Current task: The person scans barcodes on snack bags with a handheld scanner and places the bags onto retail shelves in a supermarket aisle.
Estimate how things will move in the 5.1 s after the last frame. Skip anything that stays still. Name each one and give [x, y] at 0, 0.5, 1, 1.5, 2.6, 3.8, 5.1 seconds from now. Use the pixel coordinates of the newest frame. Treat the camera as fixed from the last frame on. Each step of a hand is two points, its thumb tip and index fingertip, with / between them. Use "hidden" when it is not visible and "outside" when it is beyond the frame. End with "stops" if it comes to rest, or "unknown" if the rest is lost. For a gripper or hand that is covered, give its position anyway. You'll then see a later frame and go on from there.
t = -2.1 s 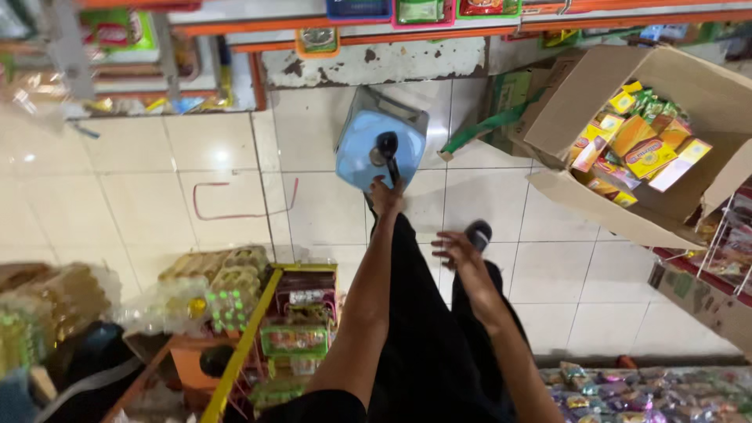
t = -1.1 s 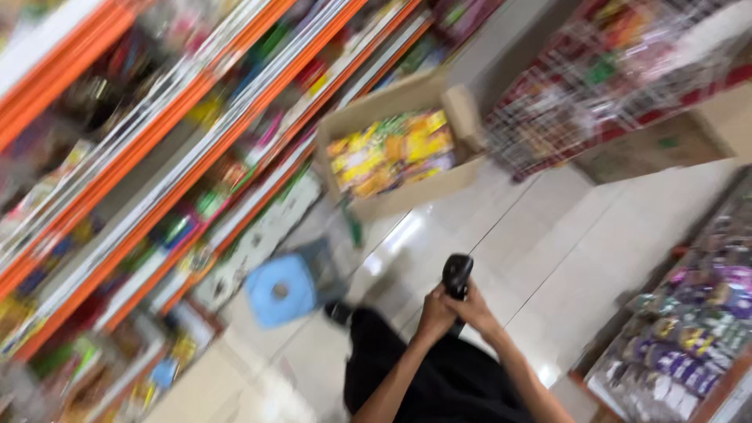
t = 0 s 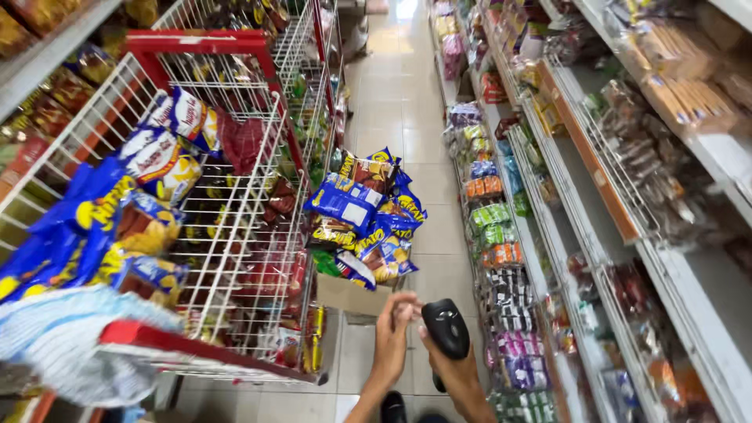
black handheld barcode scanner: [445, 331] [443, 195] [421, 159] [377, 171] [390, 242] [136, 152] [358, 220]
blue Chitato chip bag: [344, 202] [361, 185] [352, 200] [347, 232] [352, 376] [151, 217] [80, 242]
left hand: [410, 303]/[416, 295] [383, 193]/[361, 197] [363, 189]/[330, 207] [370, 223]/[324, 228] [373, 388]/[360, 352] [217, 243]/[190, 248] [329, 217]/[326, 212]
right hand: [423, 334]/[426, 325] [434, 209]/[436, 211] [417, 174]/[415, 172] [380, 205]/[379, 194] [397, 282]/[383, 267] [167, 170]/[142, 153] [368, 234]/[359, 219]

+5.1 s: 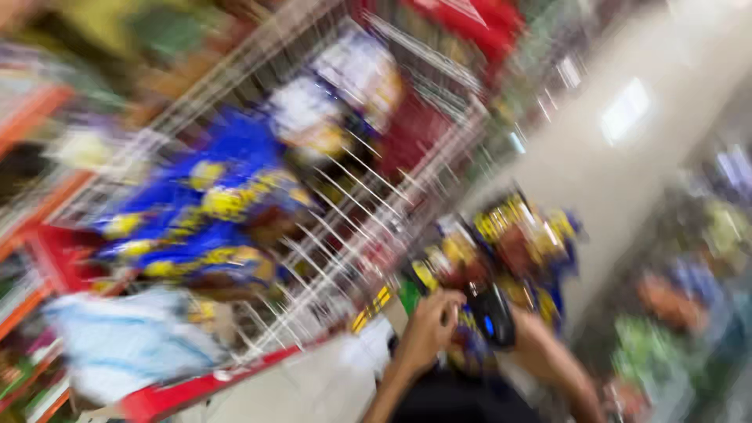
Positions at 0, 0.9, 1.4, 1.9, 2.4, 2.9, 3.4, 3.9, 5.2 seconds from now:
black handheld barcode scanner: [492, 315] [573, 354] [609, 363] [524, 420] outside outside [494, 332] [387, 246] [212, 292]
blue Chitato chip bag: [468, 341] [511, 348] [548, 368] [443, 422] outside outside [372, 372] [370, 342] [191, 331]
blue and white checked cloth: [129, 341] [129, 341] [129, 341] [129, 341] [129, 341] [129, 341] [129, 341] [129, 341] [112, 345]
left hand: [456, 312]/[459, 301] [516, 333]/[517, 298] [542, 388]/[546, 371] outside/[388, 389] outside outside [338, 408]/[361, 365] [313, 370]/[277, 344] [86, 344]/[62, 332]
right hand: [492, 340]/[494, 315] [560, 367]/[566, 359] [582, 380]/[582, 351] outside outside outside [471, 361]/[461, 348] [374, 315]/[351, 264] [203, 326]/[203, 286]

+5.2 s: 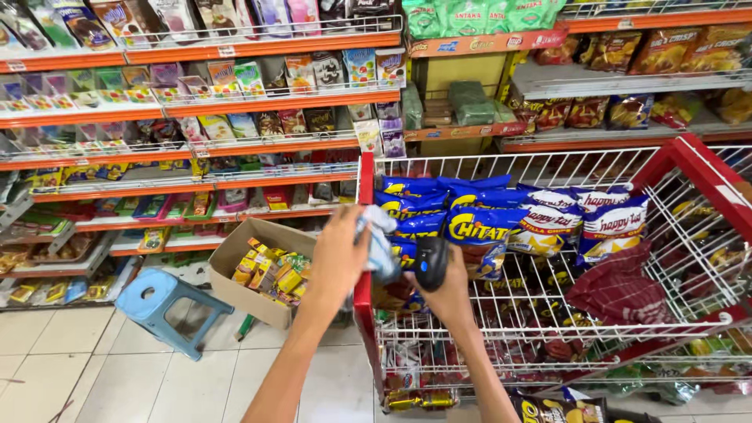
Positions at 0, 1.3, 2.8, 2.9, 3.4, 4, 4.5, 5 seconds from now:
black handheld barcode scanner: [430, 262] [464, 325] outside outside outside outside outside outside
blue Chitato chip bag: outside outside outside outside outside outside outside [502, 391]
blue and white checked cloth: [376, 241] [357, 226] [366, 214] stops
left hand: [368, 228]/[363, 211] [368, 200]/[338, 177] outside outside outside outside outside/[463, 396] outside/[482, 392]
right hand: [406, 276]/[427, 254] [434, 314]/[457, 298] outside outside outside outside outside outside

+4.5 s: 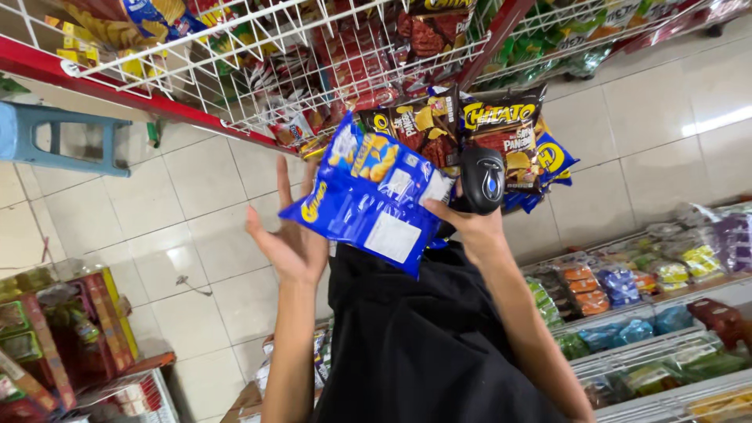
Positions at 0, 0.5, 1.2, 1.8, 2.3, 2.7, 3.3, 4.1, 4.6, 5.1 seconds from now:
black handheld barcode scanner: [482, 179] [470, 227] [481, 202] outside outside outside outside outside [488, 236] [484, 281]
blue Chitato chip bag: [370, 194] [334, 143] [331, 139] [245, 33] outside [186, 12] [210, 23] [167, 32] outside outside
left hand: [260, 210]/[294, 164] [343, 181]/[315, 152] [340, 190]/[307, 157] [175, 143]/[157, 54] [108, 46]/outside [229, 43]/[234, 66] [262, 49]/[251, 65] [227, 48]/[237, 60] [390, 250]/[408, 235] [462, 233]/[490, 200]
right hand: [428, 212]/[455, 195] [443, 243]/[456, 255] [434, 216]/[441, 212] [259, 66]/[275, 17] [231, 3]/outside [231, 16]/outside [258, 26]/outside [235, 4]/outside [457, 218]/[462, 227] [463, 290]/[471, 296]

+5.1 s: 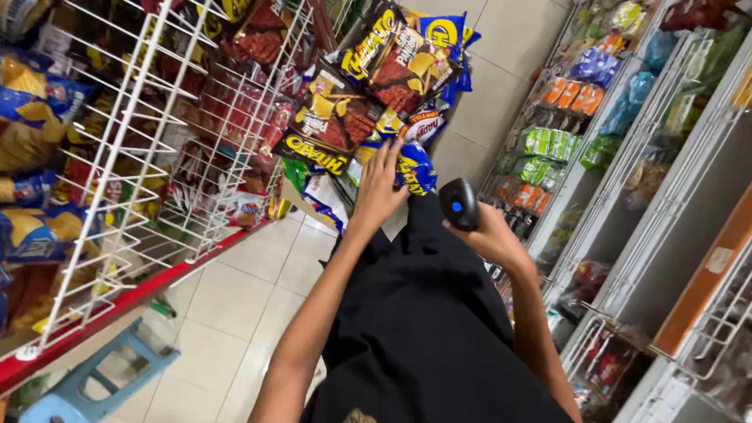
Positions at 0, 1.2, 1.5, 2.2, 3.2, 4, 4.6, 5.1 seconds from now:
black handheld barcode scanner: [458, 203] [443, 107] [448, 96] [475, 109] outside [314, 118] [214, 209] outside
blue Chitato chip bag: [35, 112] [35, 112] [35, 112] [35, 112] [35, 112] outside [49, 127] [7, 183]
blue Chitato chip bag: [405, 165] [366, 144] [344, 151] [299, 151] [50, 263] [255, 163] [185, 239] [16, 297]
left hand: [407, 184]/[398, 140] [387, 188]/[301, 187] [352, 197]/[322, 163] [343, 196]/[265, 173] [57, 376]/outside outside [109, 152]/[83, 141] [98, 390]/[69, 384]
right hand: [449, 228]/[461, 223] [420, 154]/[433, 142] [420, 147]/[419, 127] [456, 165]/[471, 162] [59, 266]/outside [245, 178]/[244, 129] [178, 262]/[163, 208] [3, 314]/outside

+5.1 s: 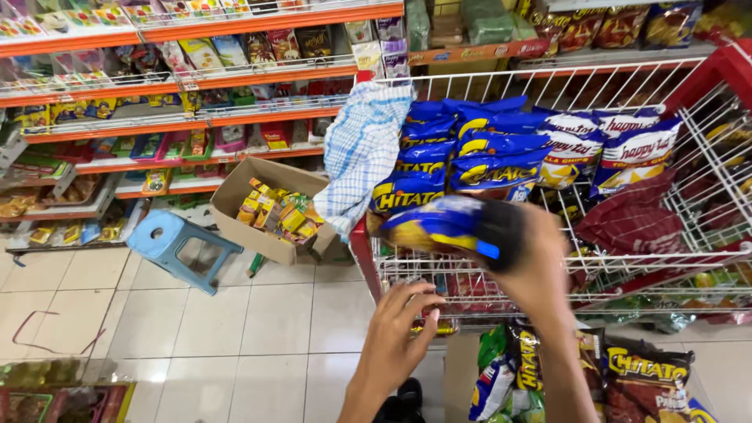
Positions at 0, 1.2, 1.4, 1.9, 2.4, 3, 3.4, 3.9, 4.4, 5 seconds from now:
black handheld barcode scanner: [498, 236] [542, 364] outside outside outside outside outside outside [691, 325] [624, 204]
blue Chitato chip bag: [432, 227] [369, 242] stops
blue Chitato chip bag: outside outside outside outside outside outside outside [578, 369] [591, 368] [552, 222]
left hand: [436, 315]/[439, 298] [512, 352]/[519, 335] outside outside outside outside [696, 391]/[678, 349] [520, 374]/[519, 352] [468, 350]/[507, 344] [465, 263]/[451, 237]
right hand: [475, 249]/[499, 213] [505, 361]/[511, 356] outside outside outside outside outside outside [618, 368]/[630, 319] [593, 234]/[608, 191]

